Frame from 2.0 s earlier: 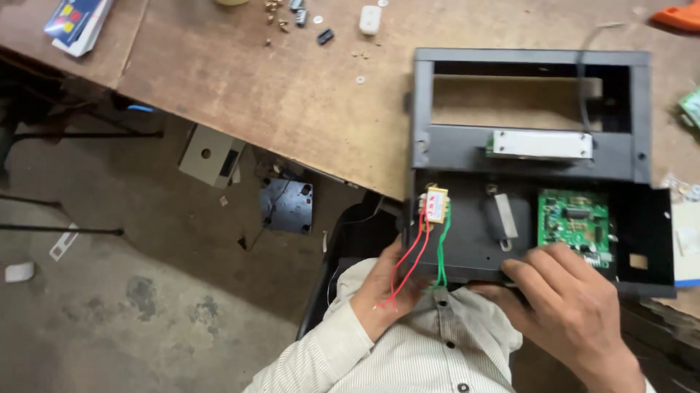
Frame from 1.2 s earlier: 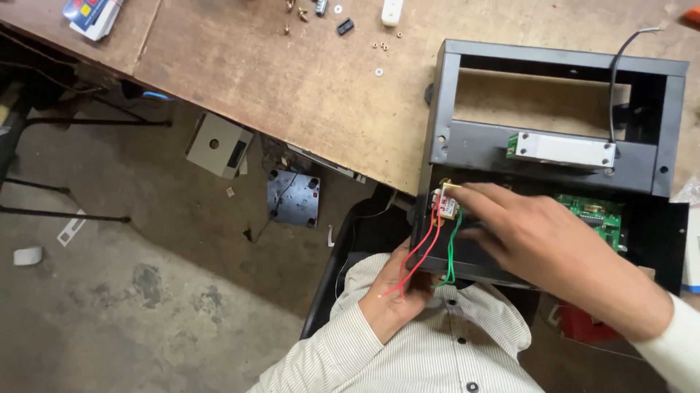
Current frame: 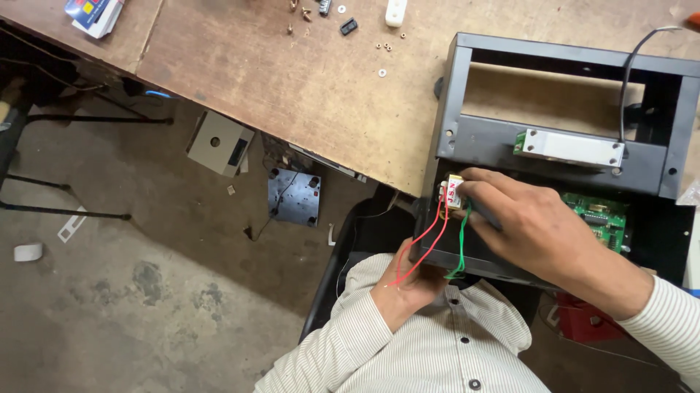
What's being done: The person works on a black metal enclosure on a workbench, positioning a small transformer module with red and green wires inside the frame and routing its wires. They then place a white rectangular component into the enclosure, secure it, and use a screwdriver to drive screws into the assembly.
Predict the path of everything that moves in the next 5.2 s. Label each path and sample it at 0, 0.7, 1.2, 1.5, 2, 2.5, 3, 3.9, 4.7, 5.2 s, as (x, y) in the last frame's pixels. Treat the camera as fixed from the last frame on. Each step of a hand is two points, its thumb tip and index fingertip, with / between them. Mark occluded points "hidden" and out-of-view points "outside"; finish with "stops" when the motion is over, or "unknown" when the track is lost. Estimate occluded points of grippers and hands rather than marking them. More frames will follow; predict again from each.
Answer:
black metal enclosure: (563, 175) (581, 147) (583, 134) (585, 137) (590, 140) (592, 143) (594, 145) (584, 144) (583, 139) (586, 144)
small transformer with red and green wires: (453, 192) (484, 151) (484, 151) (484, 151) (484, 151) (484, 151) (474, 144) (481, 143) stops
left hand: (429, 235)/(436, 232) (451, 242)/(462, 208) (431, 210)/(447, 189) (434, 206)/(452, 182) (439, 211)/(456, 187) (437, 207)/(456, 185) (430, 204)/(453, 184) (434, 208)/(452, 187) (430, 202)/(453, 181) (433, 204)/(451, 178)
right hand: (473, 221)/(466, 188) (572, 237)/(571, 203) outside outside outside unknown

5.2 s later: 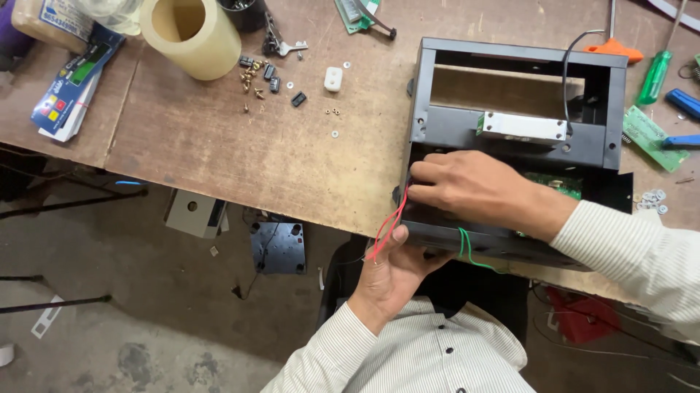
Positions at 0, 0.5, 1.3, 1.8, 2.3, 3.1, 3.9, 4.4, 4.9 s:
black metal enclosure: (517, 156) (515, 153) (521, 153) (519, 159) (517, 154) (524, 146) (514, 140) (519, 147) (516, 154)
green-handled socket screwdriver: (655, 75) (655, 75) (655, 75) (655, 75) (655, 75) (655, 75) (585, 119) (507, 168) (461, 191)
left hand: (403, 230)/(417, 203) (405, 229)/(424, 211) (402, 229)/(423, 213) (405, 231)/(425, 216) (406, 231)/(430, 210) (407, 222)/(427, 206) (398, 219)/(418, 201) (404, 223)/(425, 205) (403, 224)/(426, 203)
right hand: (435, 203)/(422, 193) (431, 203)/(427, 181) (433, 204)/(427, 182) (429, 209)/(422, 185) (432, 210)/(432, 186) (493, 157)/(482, 147) (696, 84)/outside (505, 164)/(531, 133) (452, 216)/(446, 139)

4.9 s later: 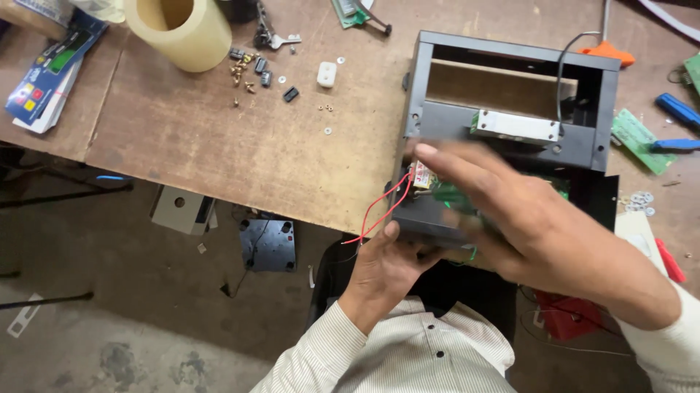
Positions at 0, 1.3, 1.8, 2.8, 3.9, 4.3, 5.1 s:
black metal enclosure: (506, 156) (510, 153) (512, 153) (514, 164) (507, 161) (504, 160) (487, 159)
green-handled socket screwdriver: (451, 194) (457, 174) (460, 177) (493, 96) (442, 106) (448, 105) (472, 107)
left hand: (393, 226)/(416, 204) (395, 225)/(419, 204) (395, 225)/(417, 209) (405, 153)/(401, 145) (409, 140)/(385, 136) (407, 138)/(383, 137) (403, 134)/(383, 139)
right hand: (442, 218)/(436, 141) (451, 196)/(433, 145) (439, 187)/(482, 141) (483, 123)/(529, 54) (439, 128)/(435, 55) (449, 124)/(436, 63) (430, 118)/(482, 61)

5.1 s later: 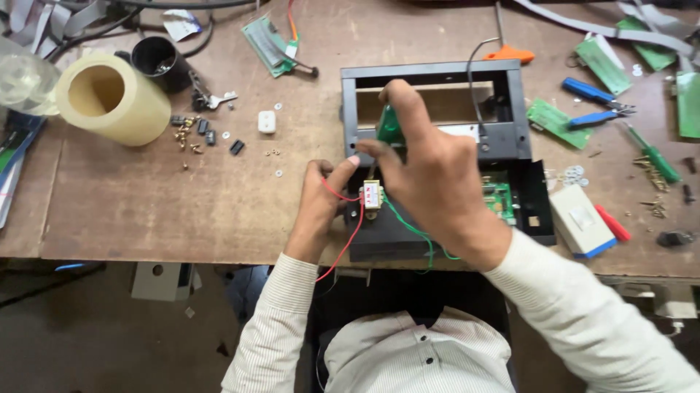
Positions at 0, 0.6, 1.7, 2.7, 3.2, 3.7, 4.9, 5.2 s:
black metal enclosure: (440, 164) (460, 171) stops
green-handled socket screwdriver: (388, 128) (676, 104) (651, 136) stops
white rectangular battery with blue end: (582, 222) (582, 222) outside (577, 162) (524, 210) (483, 210) (453, 206) (450, 204)
left hand: (353, 159)/(338, 167) (335, 196)/(318, 176) (410, 251)/(386, 236) (452, 213)/(431, 181) (442, 232)/(439, 192) (450, 222)/(430, 207) (414, 226)/(423, 188) (410, 225)/(422, 187)
right hand: (363, 142)/(389, 87) (658, 113)/(664, 110) (667, 229)/(698, 200) (618, 173)/(578, 169) (528, 235)/(532, 180) (489, 227)/(493, 179) (475, 225)/(466, 180) (522, 204)/(509, 175)

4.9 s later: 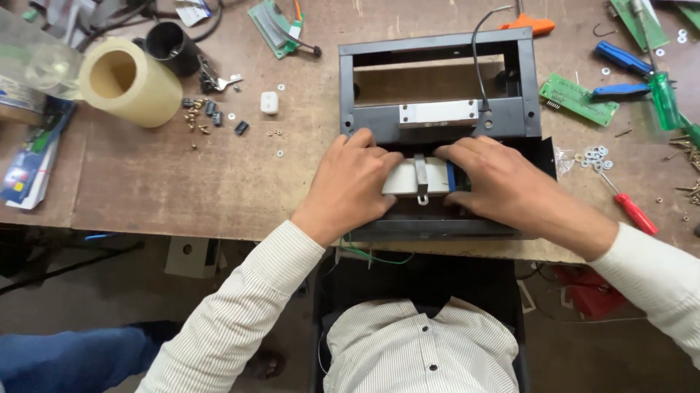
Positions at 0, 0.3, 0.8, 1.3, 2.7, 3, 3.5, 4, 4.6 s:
white rectangular battery with blue end: (419, 177) (417, 177) (417, 176) (413, 178) (412, 186) (406, 187) (398, 194) stops
metal strap bracket: (421, 178) (421, 178) (421, 178) (421, 178) (421, 178) (411, 194) (409, 202) (414, 191) (411, 197)
left hand: (387, 198)/(396, 160) (384, 197)/(395, 160) (384, 197)/(394, 157) (379, 189)/(390, 161) (371, 185)/(385, 160) (375, 183)/(385, 162) (376, 189)/(384, 170) (371, 190)/(371, 188) (371, 188)/(376, 182)
right hand: (451, 198)/(442, 152) (498, 175)/(485, 145) (485, 182)/(474, 166) (462, 244)/(455, 189) (452, 220)/(440, 185) (429, 221)/(417, 179) (431, 222)/(415, 177) (431, 227)/(425, 191) (437, 225)/(415, 201)

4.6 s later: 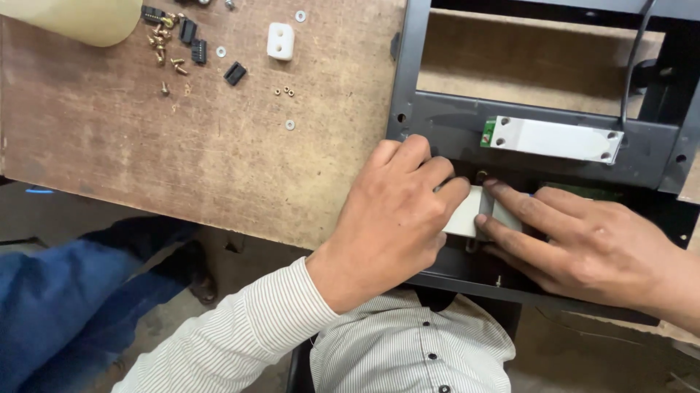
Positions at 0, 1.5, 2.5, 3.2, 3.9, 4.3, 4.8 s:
white rectangular battery with blue end: (479, 215) (495, 216) (502, 218) (506, 222) (482, 226) stops
metal strap bracket: (485, 212) (492, 217) (488, 219) (494, 233) stops
left hand: (436, 206)/(448, 201) (465, 232)/(498, 178) (455, 213)/(492, 196) (474, 238)/(486, 213) (457, 232)/(471, 223) (457, 242)/(471, 225) (454, 238)/(487, 217)
right hand: (510, 254)/(488, 217) (493, 316)/(516, 190) (497, 302)/(502, 227) (535, 252)/(513, 217) (519, 234)/(502, 208) (530, 238)/(502, 214) (518, 244)/(497, 219)

